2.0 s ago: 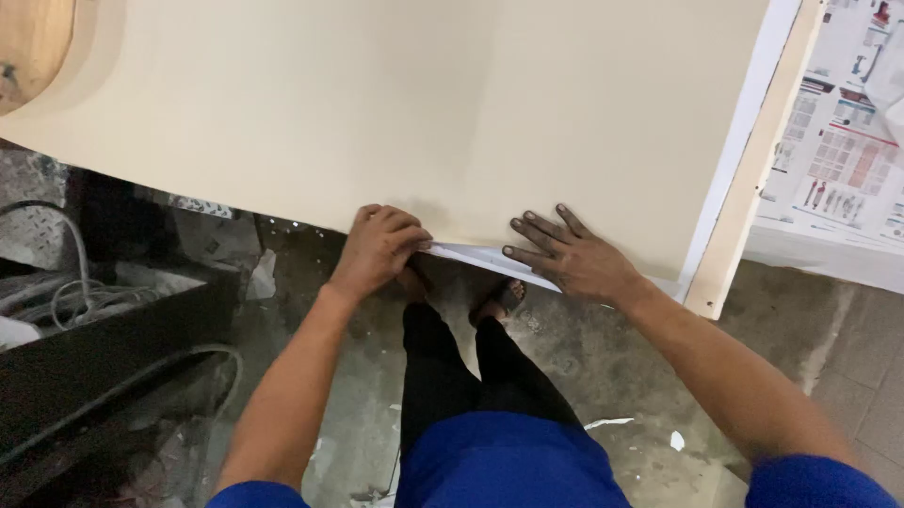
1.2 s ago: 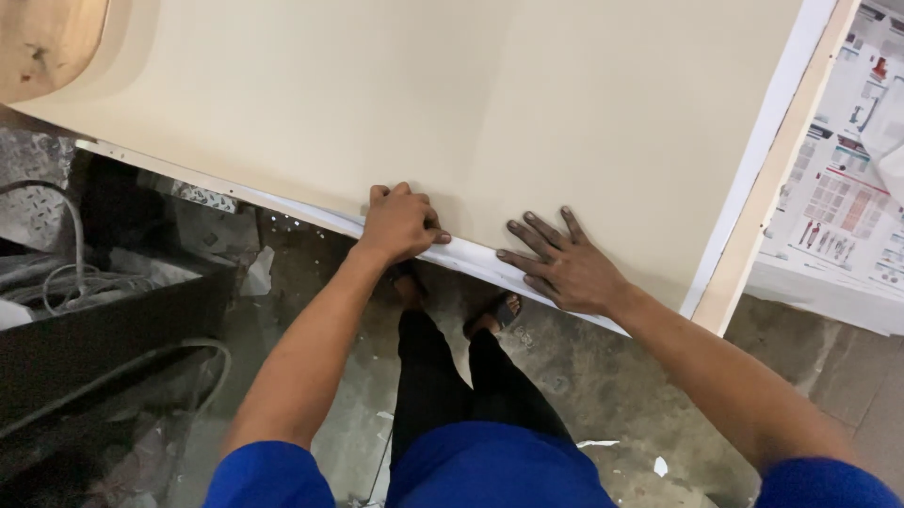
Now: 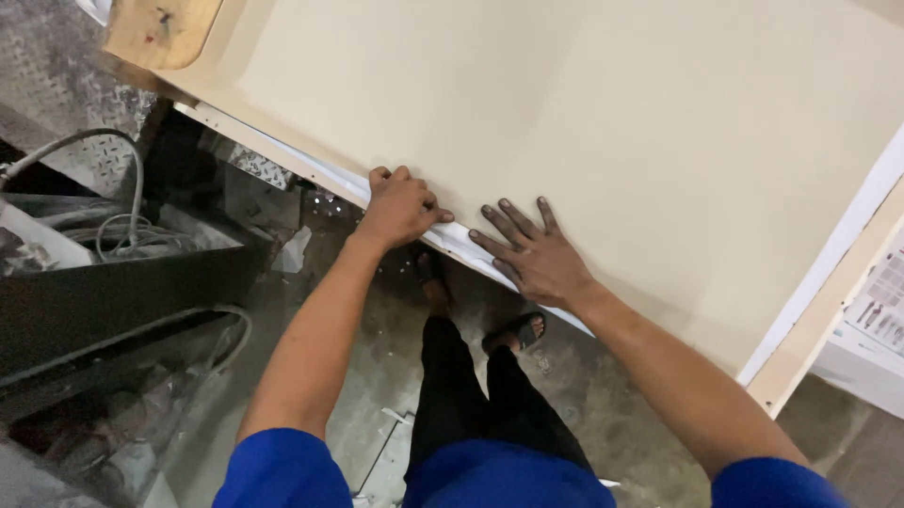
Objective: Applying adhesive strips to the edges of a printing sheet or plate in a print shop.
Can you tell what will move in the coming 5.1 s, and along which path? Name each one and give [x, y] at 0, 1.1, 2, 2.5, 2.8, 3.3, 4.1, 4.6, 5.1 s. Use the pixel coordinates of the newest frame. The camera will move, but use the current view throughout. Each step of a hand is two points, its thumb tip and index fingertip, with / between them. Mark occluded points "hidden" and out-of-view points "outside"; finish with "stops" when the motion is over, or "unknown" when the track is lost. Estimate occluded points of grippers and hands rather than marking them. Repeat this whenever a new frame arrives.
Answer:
large beige sheet with metal edge: [537, 127] [522, 135] [517, 114] [470, 78] [475, 74] [492, 80] [588, 67] [549, 114] [522, 111]
left hand: [449, 219]/[429, 215] [396, 204]/[378, 199] [326, 171]/[309, 168] [292, 158]/[182, 112] [304, 160]/[218, 119] [316, 160]/[235, 116] [333, 167]/[340, 166] [308, 176]/[310, 174] [304, 184]/[303, 180]
right hand: [494, 264]/[471, 232] [431, 240]/[406, 211] [418, 234]/[390, 208] [368, 211]/[337, 186] [363, 208]/[333, 185] [368, 210]/[339, 185] [484, 272]/[480, 253] [500, 293]/[461, 245] [455, 248]/[410, 220]

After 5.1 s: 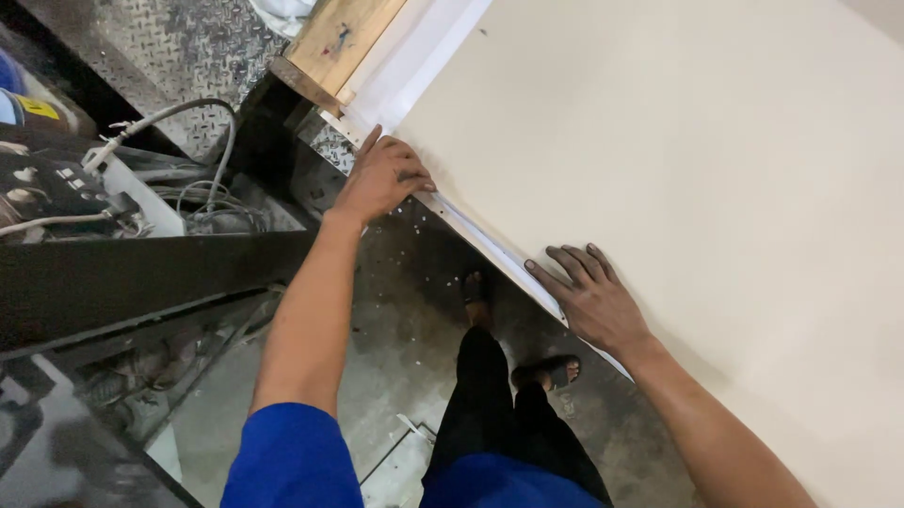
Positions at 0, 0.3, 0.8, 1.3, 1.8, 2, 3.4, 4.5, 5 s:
large beige sheet with metal edge: [685, 190] [682, 188] [683, 177] [664, 153] [676, 158] [678, 161] [777, 251] [792, 253] [798, 252]
left hand: [425, 191]/[424, 186] [435, 184]/[425, 178] [439, 182]/[426, 169] [435, 177]/[382, 128] [439, 179]/[402, 137] [444, 189]/[402, 144] [721, 459]/[741, 435] [720, 452]/[740, 425] [723, 455]/[744, 427]
right hand: [563, 300]/[528, 261] [557, 295]/[525, 261] [539, 269]/[511, 237] [489, 230]/[462, 199] [491, 232]/[465, 203] [493, 231]/[466, 202] [735, 484]/[757, 479] [729, 474]/[747, 471] [735, 476]/[754, 472]

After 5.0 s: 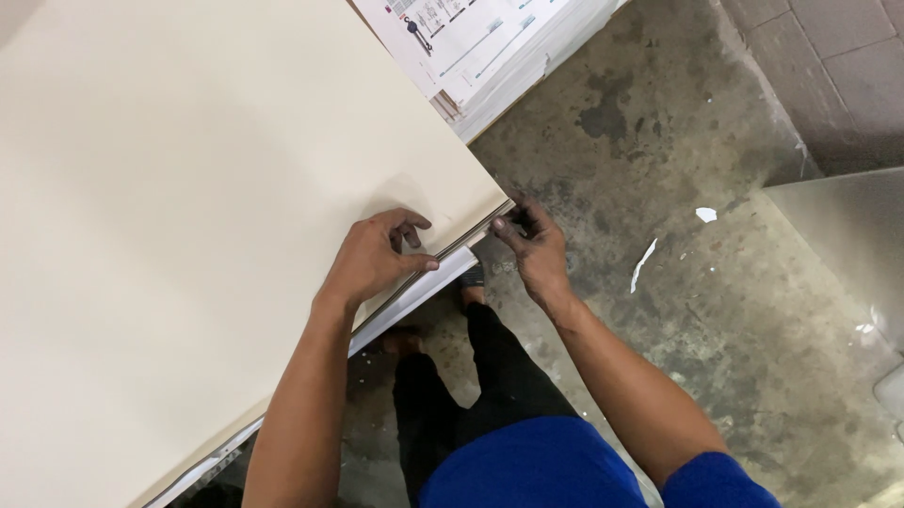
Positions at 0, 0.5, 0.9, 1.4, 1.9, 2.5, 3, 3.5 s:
large beige sheet with metal edge: [198, 205] [193, 215] [183, 234] [182, 253] [182, 283] [213, 274] [216, 276] [216, 260]
large glossy white sheet: [417, 294] [417, 294] [417, 294] [417, 294] [417, 294] [417, 294] [302, 380] [283, 388]
left hand: [436, 271]/[424, 229] [429, 277]/[417, 254] [420, 272]/[416, 269] [403, 278]/[388, 287] [410, 282]/[389, 290] [224, 447]/[208, 443] [243, 462]/[222, 452] [226, 456]/[214, 451]
right hand: [495, 222]/[501, 193] [504, 213]/[518, 181] [481, 235]/[466, 223] [474, 228]/[484, 215] [409, 276]/[369, 238] [394, 342]/[352, 343] [358, 338]/[342, 334] [389, 330]/[370, 319]

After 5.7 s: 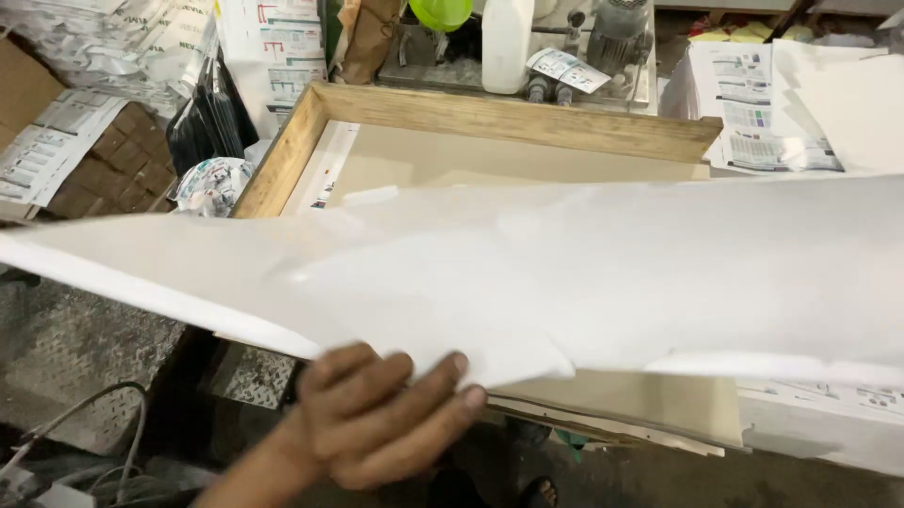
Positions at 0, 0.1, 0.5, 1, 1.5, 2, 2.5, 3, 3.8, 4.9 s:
large glossy white sheet: [523, 275] [523, 283] [551, 243] [531, 285] [527, 278] [531, 266] [537, 283] [509, 281] [538, 285] [532, 318]
left hand: [460, 397]/[472, 377] [465, 418]/[477, 402] [435, 393]/[449, 382] [439, 394]/[444, 385] [435, 388]/[445, 375] [437, 388]/[447, 376] [436, 390]/[450, 377] [455, 390]/[464, 378] [456, 388]/[460, 380] [454, 378]/[463, 370]

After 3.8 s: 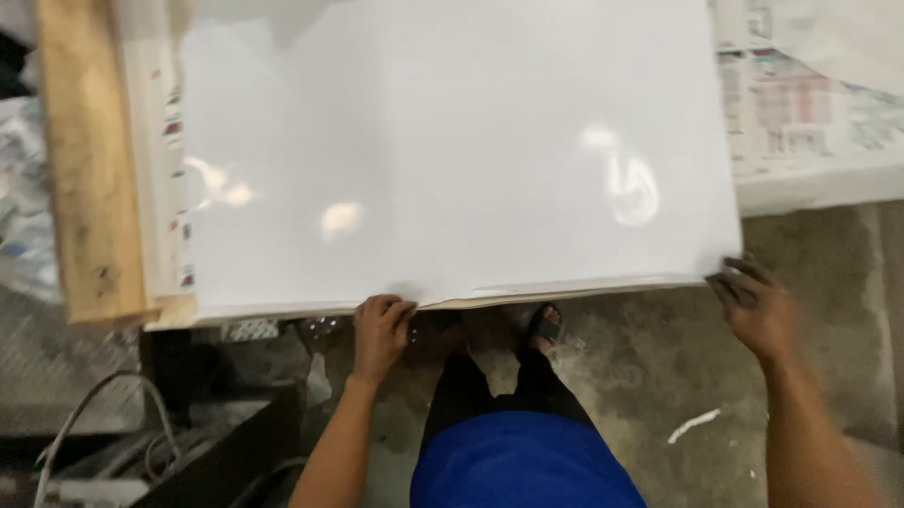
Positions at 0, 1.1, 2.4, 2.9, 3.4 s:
large beige sheet with metal edge: hidden hidden hidden [542, 289] [572, 367]
large glossy white sheet: [459, 148] [457, 199] [451, 195] [433, 163] [425, 153]
left hand: [410, 314]/[411, 305] [400, 312]/[407, 296] [420, 308]/[418, 299] [396, 290]/[395, 281] [395, 329]/[396, 324]
right hand: [713, 287]/[715, 272] [498, 315]/[498, 310] [484, 320]/[479, 300] [486, 335]/[472, 313] [450, 384]/[445, 356]

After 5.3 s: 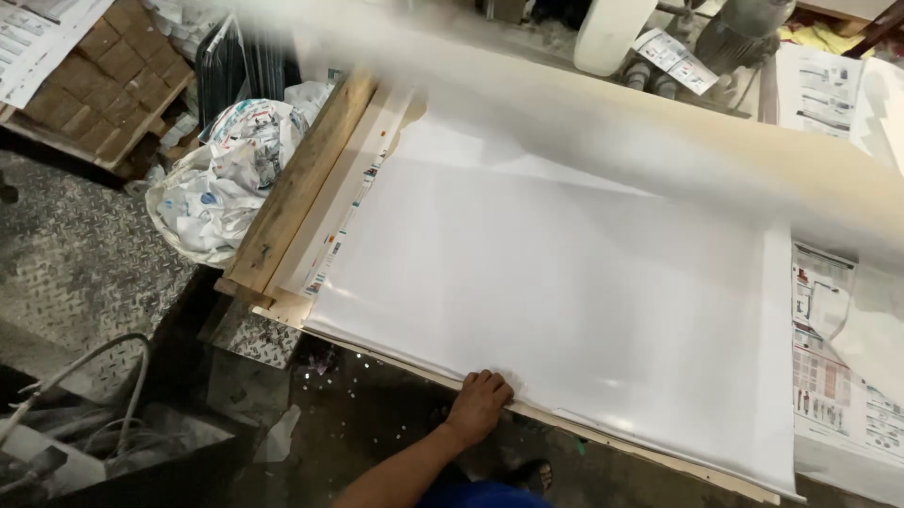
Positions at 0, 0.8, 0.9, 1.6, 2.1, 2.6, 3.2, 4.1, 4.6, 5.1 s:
large beige sheet with metal edge: hidden [602, 252] [601, 257] [563, 285] [553, 286] [557, 298] [569, 300] [540, 275] [545, 277] [553, 291]
large glossy white sheet: [551, 289] [539, 401] [538, 399] [547, 413] [489, 382] [498, 375] [525, 386] hidden hidden hidden
left hand: [502, 405]/[510, 398] [503, 404]/[516, 395] [505, 407]/[517, 397] [526, 425]/[531, 406] [448, 376]/[450, 362] [440, 376]/[456, 358] [492, 393]/[498, 383] [344, 311]/[322, 304] stops

